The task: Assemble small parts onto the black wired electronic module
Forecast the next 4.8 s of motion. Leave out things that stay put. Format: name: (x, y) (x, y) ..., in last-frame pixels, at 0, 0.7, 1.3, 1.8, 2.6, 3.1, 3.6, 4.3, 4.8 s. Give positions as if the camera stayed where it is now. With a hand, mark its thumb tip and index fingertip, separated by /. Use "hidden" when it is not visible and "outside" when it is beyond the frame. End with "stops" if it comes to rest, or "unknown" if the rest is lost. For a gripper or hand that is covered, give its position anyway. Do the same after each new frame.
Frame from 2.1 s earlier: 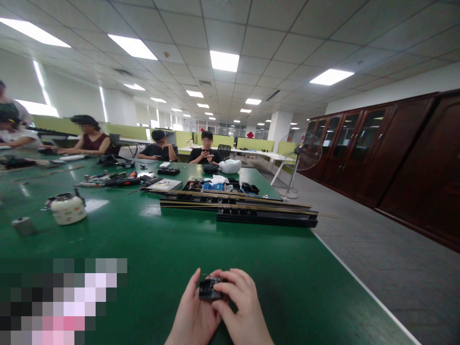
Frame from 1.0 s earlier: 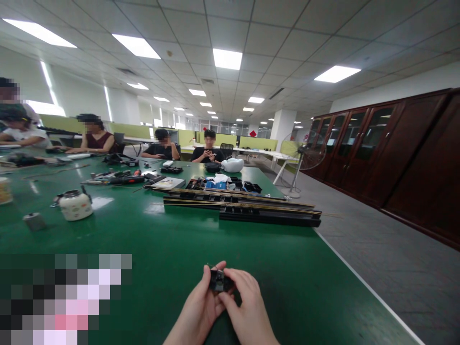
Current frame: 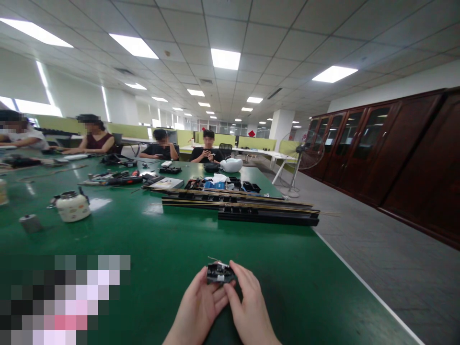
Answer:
black wired electronic module: (220, 273) (214, 281) (214, 284) (212, 280) (211, 279) (211, 279) (212, 283) (214, 284) (216, 278)
small gray clip part: (221, 275) (218, 282) (220, 285) (223, 280) (246, 265) (238, 271) (218, 286) (216, 286) (218, 276)
left hand: (214, 270)/(222, 267) (207, 267)/(219, 266) (209, 268)/(219, 270) (205, 265)/(216, 266) (203, 266)/(215, 267) (202, 265)/(211, 266) (205, 266)/(213, 269) (207, 267)/(216, 270) (224, 283)/(220, 269)
right hand: (231, 286)/(229, 264) (227, 294)/(219, 273) (226, 293)/(218, 283) (229, 287)/(223, 277) (247, 271)/(248, 259) (240, 278)/(237, 268) (222, 295)/(216, 284) (227, 297)/(218, 277) (231, 290)/(221, 271)

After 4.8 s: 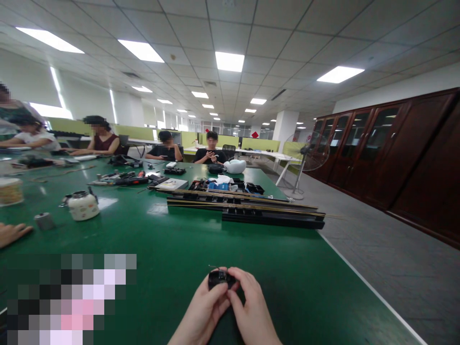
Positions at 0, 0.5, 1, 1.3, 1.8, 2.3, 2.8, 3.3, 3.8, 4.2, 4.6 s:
small gray clip part: (222, 277) (222, 277) (221, 278) (223, 283) (222, 283) (221, 284) (222, 285) stops
left hand: (229, 283)/(224, 270) (228, 282)/(225, 272) (229, 283)/(226, 272) (212, 266)/(224, 268) (211, 268)/(223, 268) (211, 267)/(223, 268) (212, 269)/(223, 268) stops
right hand: (235, 291)/(226, 272) (234, 290)/(227, 273) (233, 290)/(226, 273) (233, 292)/(225, 277) (232, 292)/(225, 277) (232, 292)/(225, 276) (233, 294)/(224, 277) (233, 293)/(224, 277) (233, 296)/(224, 277) (229, 299)/(221, 284) (229, 295)/(222, 286)

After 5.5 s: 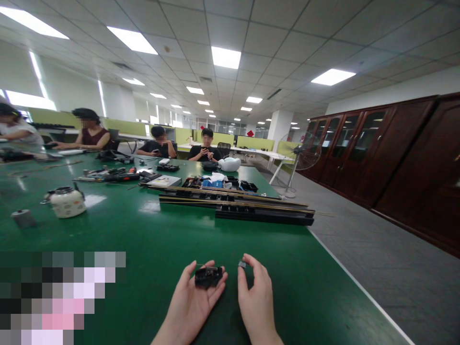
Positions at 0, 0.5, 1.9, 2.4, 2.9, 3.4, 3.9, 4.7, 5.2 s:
small gray clip part: (242, 265) (221, 278) (213, 279) (213, 276) (213, 275) (212, 278) (214, 277) (219, 278) (233, 269)
right hand: (242, 269)/(243, 259) (222, 284)/(220, 275) (223, 287)/(217, 270) (222, 285)/(217, 270) (222, 285)/(217, 271) (221, 288)/(217, 273) (222, 286)/(216, 271) (222, 286)/(217, 278) (236, 274)/(232, 262)

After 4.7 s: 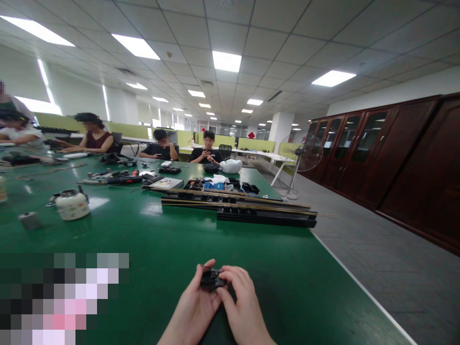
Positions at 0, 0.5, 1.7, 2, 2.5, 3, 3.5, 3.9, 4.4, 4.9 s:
small gray clip part: (220, 281) (234, 272) (217, 283) (216, 285) (216, 287) (215, 284) (214, 282) (213, 281) stops
right hand: (223, 289)/(218, 281) (237, 277)/(233, 265) (218, 292)/(213, 281) (220, 292)/(213, 282) (220, 295)/(213, 283) (221, 294)/(213, 285) (222, 293)/(217, 274) (223, 291)/(218, 273) stops

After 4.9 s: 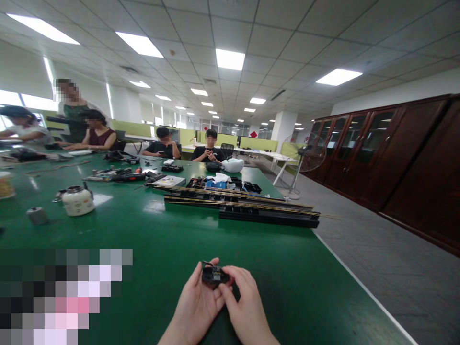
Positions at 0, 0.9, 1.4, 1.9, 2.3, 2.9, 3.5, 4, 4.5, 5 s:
small gray clip part: (216, 276) (222, 279) (237, 267) (244, 263) (224, 279) (219, 286) (219, 286) (217, 284) stops
right hand: (227, 286)/(221, 272) (226, 288)/(221, 279) (239, 273)/(235, 262) (244, 270)/(242, 260) (226, 286)/(222, 276) (222, 295)/(213, 280) (224, 294)/(214, 280) (223, 293)/(215, 281) (224, 293)/(218, 273) (223, 294)/(217, 274)

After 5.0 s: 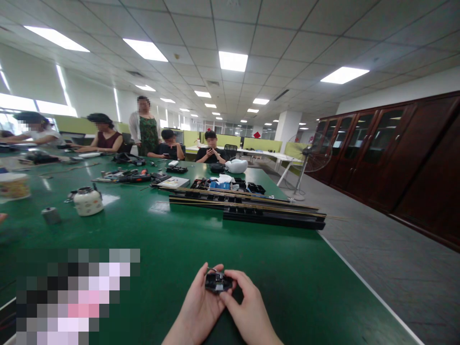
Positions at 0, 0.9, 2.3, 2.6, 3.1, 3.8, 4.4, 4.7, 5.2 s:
small gray clip part: (219, 285) (218, 285) (224, 283) (224, 283) (230, 277) (259, 265) (228, 276) (221, 282) (222, 286)
right hand: (228, 295)/(222, 274) (227, 297)/(221, 277) (226, 292)/(222, 280) (227, 292)/(221, 279) (233, 283)/(227, 273) (258, 266)/(258, 259) (231, 283)/(227, 272) (225, 289)/(220, 279) (227, 297)/(218, 280)

